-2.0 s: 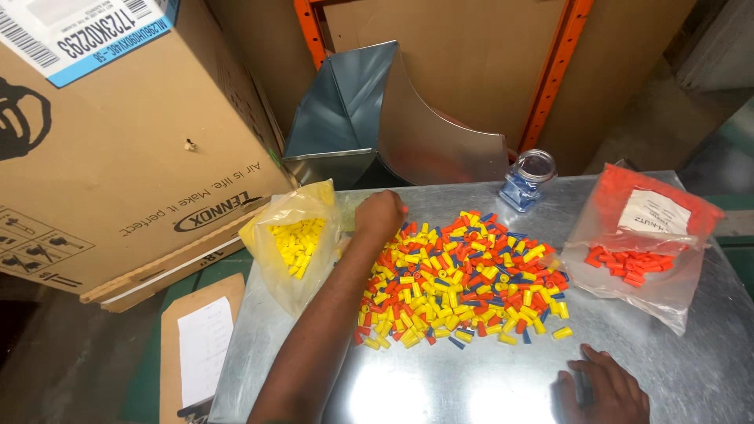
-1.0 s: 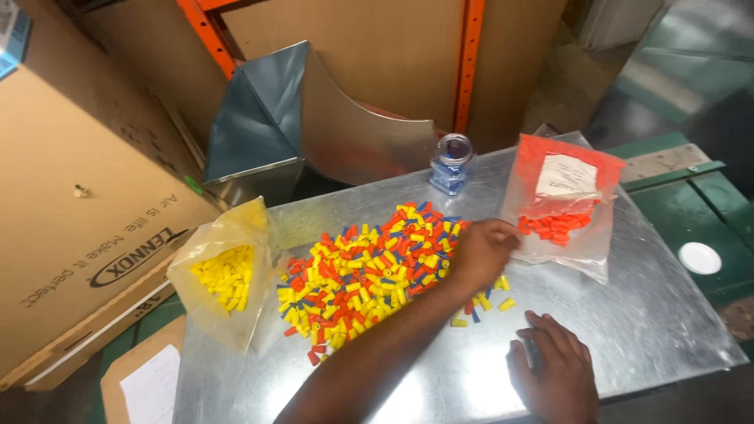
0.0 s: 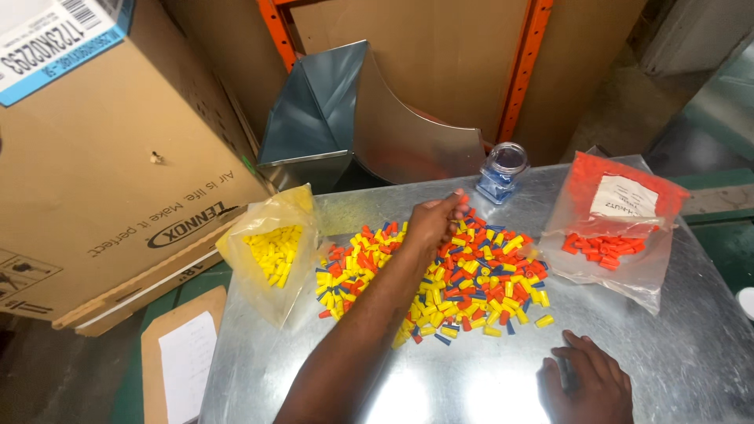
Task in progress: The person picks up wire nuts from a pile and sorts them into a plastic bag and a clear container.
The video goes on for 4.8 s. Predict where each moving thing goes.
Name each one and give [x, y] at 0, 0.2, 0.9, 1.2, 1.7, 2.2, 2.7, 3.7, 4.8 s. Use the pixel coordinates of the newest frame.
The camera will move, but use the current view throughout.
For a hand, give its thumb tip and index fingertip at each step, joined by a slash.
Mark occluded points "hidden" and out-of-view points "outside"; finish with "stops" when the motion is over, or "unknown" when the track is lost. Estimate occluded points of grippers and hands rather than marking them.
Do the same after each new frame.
orange wire nut: [463, 199] [499, 237] hidden hidden hidden hidden hidden hidden hidden
left hand: [463, 193]/[469, 208] [496, 225]/[500, 237] [580, 272]/[584, 270] [454, 203]/[461, 201] [449, 221]/[452, 212] [451, 225]/[455, 216] [458, 213]/[461, 210] [493, 217]/[501, 215] [329, 266]/[324, 256]

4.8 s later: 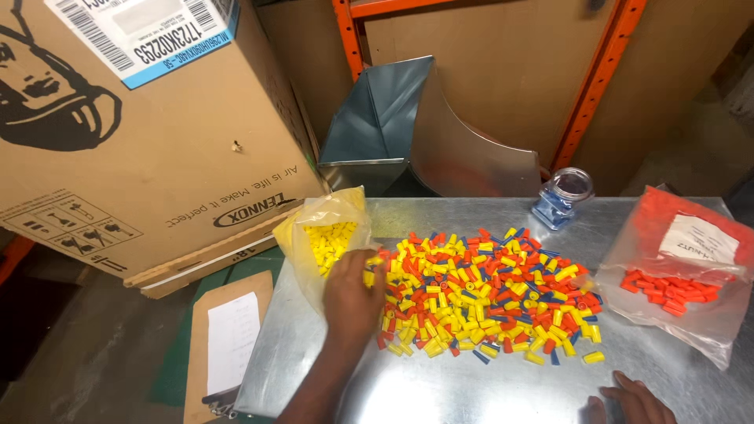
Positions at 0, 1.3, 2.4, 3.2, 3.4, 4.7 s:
orange wire nut: hidden hidden hidden [499, 216] [501, 242] hidden
left hand: [384, 262]/[379, 252] [457, 213]/[455, 219] [569, 250]/[579, 253] [498, 209]/[498, 212] [498, 233]/[500, 231] [508, 235]/[520, 227]

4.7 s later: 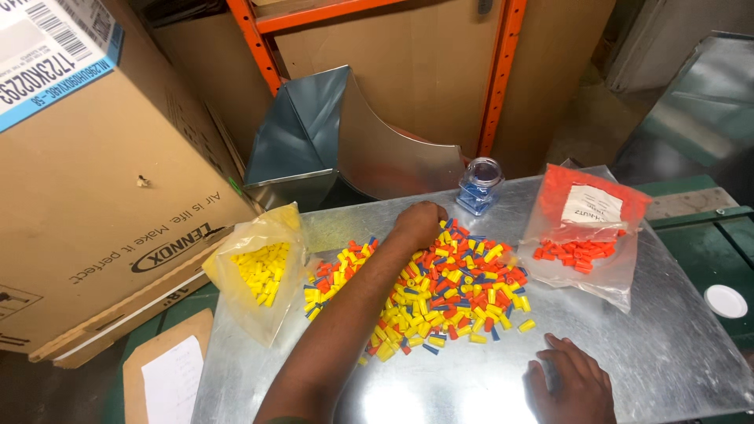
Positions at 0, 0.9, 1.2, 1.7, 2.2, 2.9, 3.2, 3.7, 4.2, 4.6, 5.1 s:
yellow wire nut: hidden [381, 264] [274, 275] hidden hidden hidden hidden hidden hidden hidden hidden
orange wire nut: hidden hidden hidden hidden hidden [532, 286] [563, 251] hidden hidden hidden hidden
orange wire nut: hidden hidden hidden hidden hidden hidden hidden hidden [418, 221] [532, 298] hidden
left hand: [437, 228]/[447, 219] [372, 265]/[375, 264] [285, 268]/[276, 267] [398, 244]/[395, 242] [409, 244]/[411, 232] [532, 289]/[532, 288] [568, 263]/[560, 253] [424, 232]/[425, 221] [416, 213]/[418, 224] [519, 291]/[526, 292] [534, 268]/[537, 267]

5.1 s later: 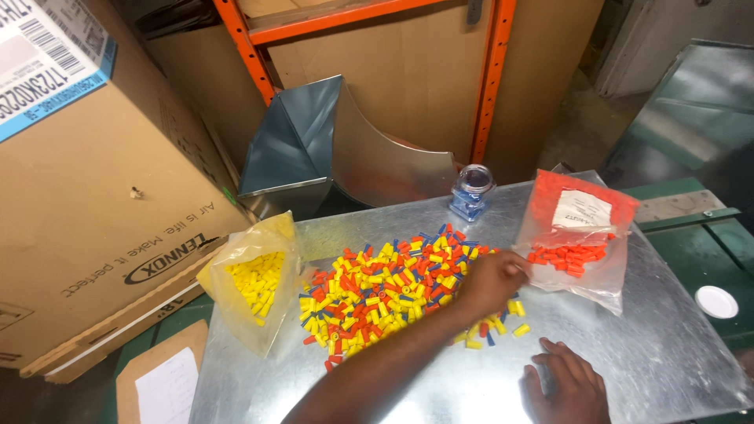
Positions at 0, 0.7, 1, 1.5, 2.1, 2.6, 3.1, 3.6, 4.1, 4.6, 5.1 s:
left hand: [526, 270]/[529, 269] [433, 231]/[428, 219] [443, 196]/[444, 195] [437, 180]/[445, 183] [448, 230]/[439, 218] [453, 181]/[456, 187] [458, 179]/[452, 209] [343, 390]/[341, 410] [345, 404]/[339, 402] [339, 389]/[330, 391] [338, 389]/[331, 392]
right hand: [531, 372]/[534, 361] [530, 370]/[534, 360] [527, 367]/[532, 358] [532, 369]/[536, 360] [530, 370]/[535, 361] [530, 370]/[534, 361] [529, 372]/[533, 361] [451, 258]/[452, 251] [430, 234]/[427, 238] [432, 230]/[424, 236] [431, 235]/[427, 241]

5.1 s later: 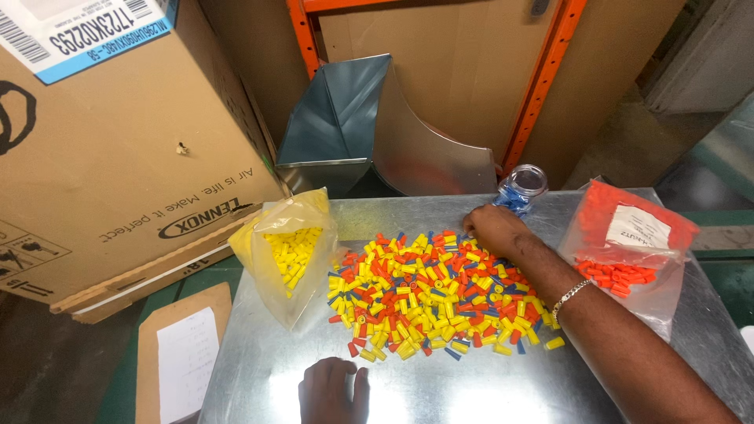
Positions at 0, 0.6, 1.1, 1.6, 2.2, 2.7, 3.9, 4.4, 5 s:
yellow wire nut: hidden hidden hidden hidden [437, 223] [309, 250] hidden hidden hidden
orange wire nut: hidden hidden hidden hidden hidden hidden hidden [450, 234] [488, 248]
right hand: [475, 231]/[470, 237] [550, 166]/[546, 163] [455, 228]/[448, 225] [445, 240]/[436, 234] [439, 229]/[439, 234] [321, 252]/[318, 253] [448, 215]/[442, 220] [538, 169]/[532, 169] [447, 233]/[445, 232]

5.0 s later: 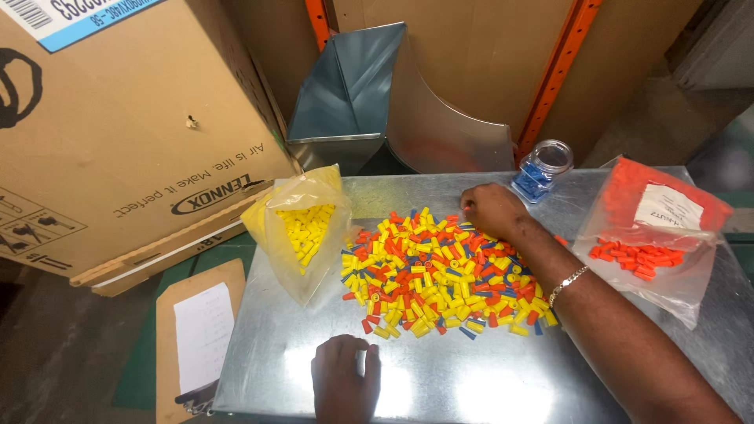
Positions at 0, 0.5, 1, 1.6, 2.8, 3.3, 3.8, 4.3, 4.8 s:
orange wire nut: [508, 228] [547, 243] [647, 255] hidden hidden hidden hidden hidden hidden
orange wire nut: hidden hidden hidden [449, 216] [665, 257] hidden hidden hidden hidden
orange wire nut: hidden hidden hidden hidden hidden hidden [496, 211] [512, 212] [658, 254]
right hand: [465, 212]/[462, 212] [550, 245]/[546, 244] [652, 267]/[657, 253] [451, 213]/[444, 210] [665, 260]/[659, 254] [515, 219]/[512, 210] [500, 212]/[493, 211] [517, 214]/[513, 217] [662, 264]/[653, 258]

